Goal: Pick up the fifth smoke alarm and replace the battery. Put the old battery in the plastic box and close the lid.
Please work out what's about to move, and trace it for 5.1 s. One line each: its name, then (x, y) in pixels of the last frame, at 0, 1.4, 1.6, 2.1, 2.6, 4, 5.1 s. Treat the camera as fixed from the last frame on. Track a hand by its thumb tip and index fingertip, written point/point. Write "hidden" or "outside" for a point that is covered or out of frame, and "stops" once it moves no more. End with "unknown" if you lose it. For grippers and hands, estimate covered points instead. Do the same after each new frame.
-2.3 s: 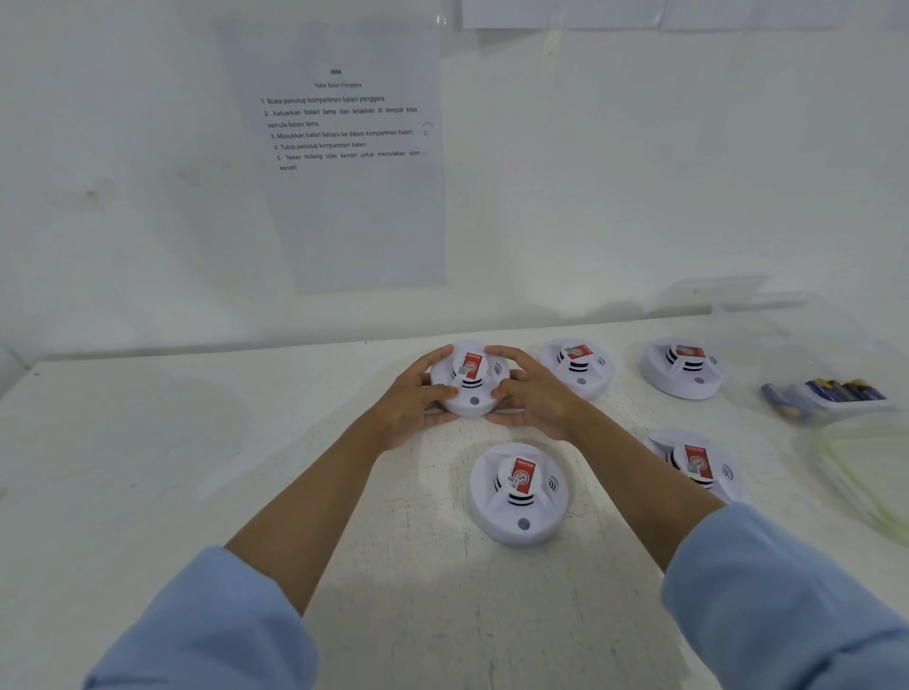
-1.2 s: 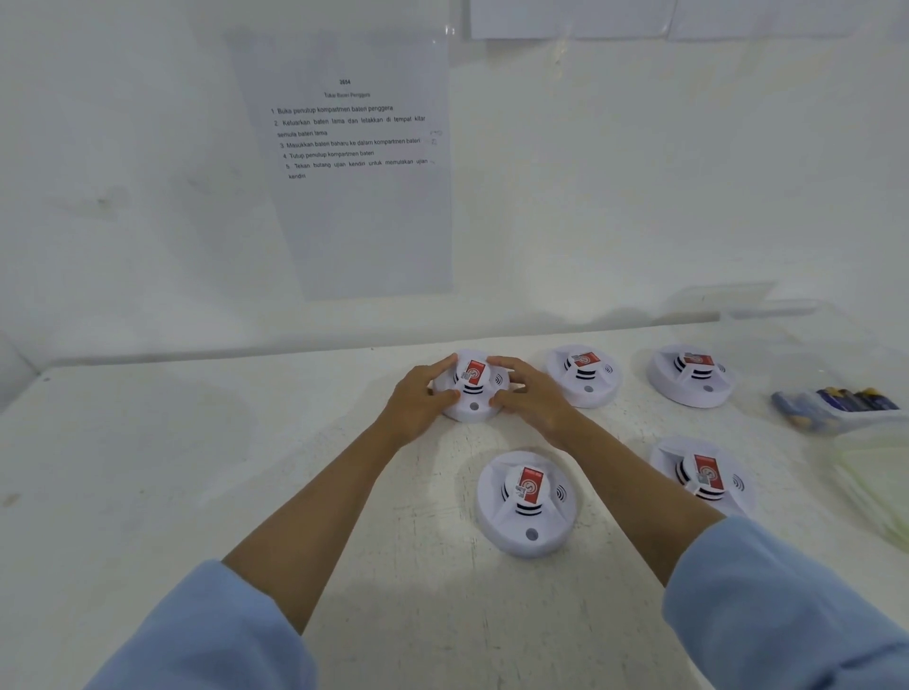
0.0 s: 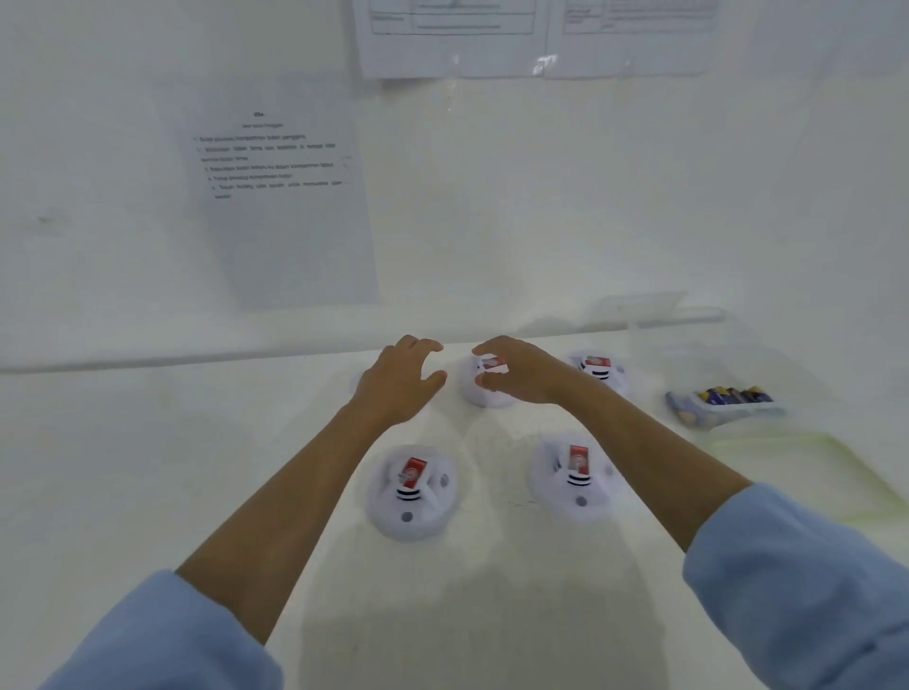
clear plastic lid with green rim: (798, 474) (798, 474) (780, 475) (801, 467) (788, 352) (667, 319) (671, 319)
left hand: (443, 368)/(439, 344) (702, 498)/(729, 484) (705, 494)/(731, 486) (726, 493)/(745, 486) (724, 340)/(734, 343) (628, 311)/(589, 314) (632, 325)/(633, 329)
right hand: (471, 377)/(468, 362) outside/(856, 473) outside/(859, 476) (905, 477)/(887, 467) (871, 336)/(872, 320) (722, 305)/(724, 308) (719, 311)/(718, 304)

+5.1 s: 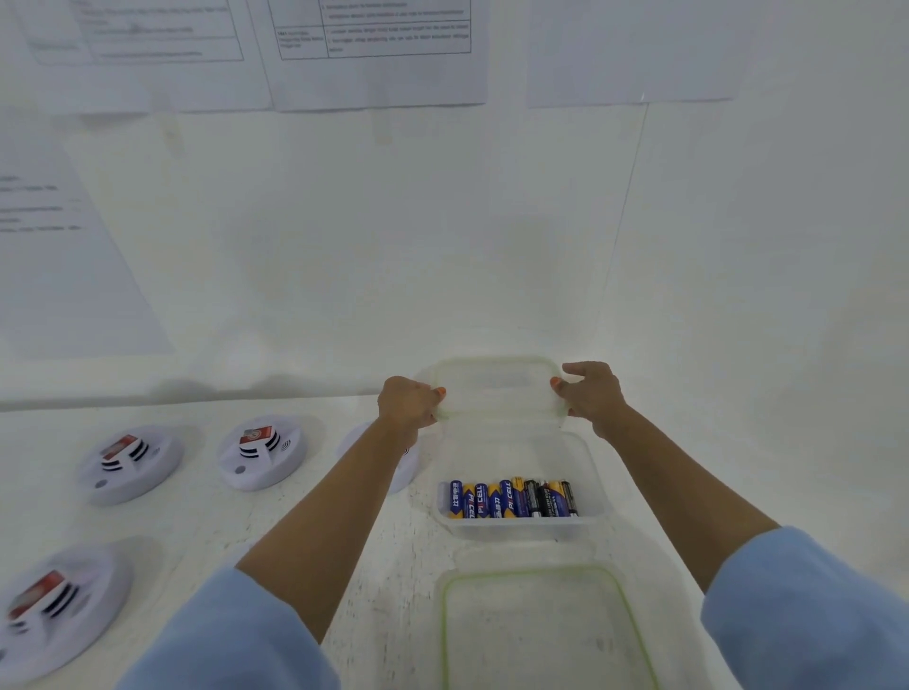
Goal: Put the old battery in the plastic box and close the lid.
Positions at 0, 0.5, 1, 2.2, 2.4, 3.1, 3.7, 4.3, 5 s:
clear plastic lid with green rim: (544, 633) (544, 633) (544, 633) (544, 633) (544, 633) (544, 633) (542, 624) (515, 465) (507, 484)
left hand: (444, 392)/(436, 399) (462, 389)/(451, 361) (482, 423)/(484, 373) (487, 399)/(489, 368) (491, 399)/(491, 370) (414, 573)/(464, 546) (427, 671)/(454, 636) (435, 456)/(426, 470) (437, 491)/(437, 484)
right hand: (553, 378)/(565, 368) (553, 373)/(553, 347) (487, 369)/(490, 346) (493, 366)/(491, 340) (501, 381)/(495, 356) (654, 555)/(588, 518) (670, 660)/(618, 618) (589, 466)/(597, 459) (582, 488)/(583, 482)

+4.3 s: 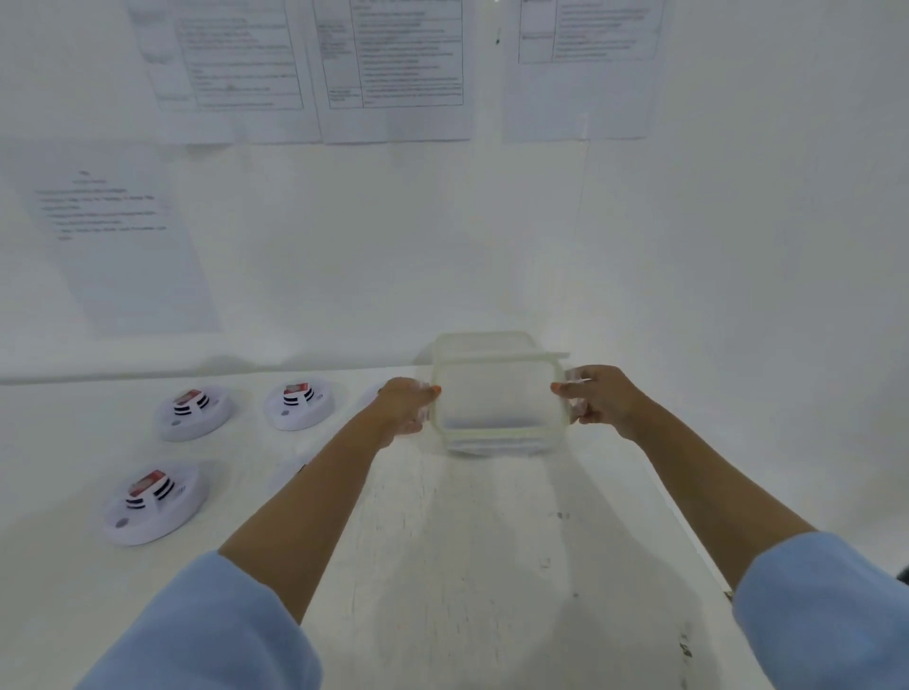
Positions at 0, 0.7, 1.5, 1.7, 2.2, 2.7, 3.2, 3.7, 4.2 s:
clear plastic lid with green rim: (498, 397) (493, 414) (493, 415) (493, 414) (493, 416) (495, 417) (490, 414) (492, 414) (494, 407)
left hand: (439, 388)/(433, 397) (441, 415)/(441, 409) (452, 423)/(433, 416) (452, 418)/(432, 404) (489, 462)/(484, 400) (487, 458)/(483, 402) (491, 455)/(481, 394) (492, 446)/(482, 393) (493, 437)/(482, 388)
right hand: (551, 390)/(557, 387) (548, 412)/(548, 407) (535, 412)/(550, 386) (536, 414)/(549, 383) (499, 396)/(486, 384) (494, 392)/(486, 388) (495, 427)/(489, 393) (501, 449)/(493, 389) (503, 438)/(492, 381)

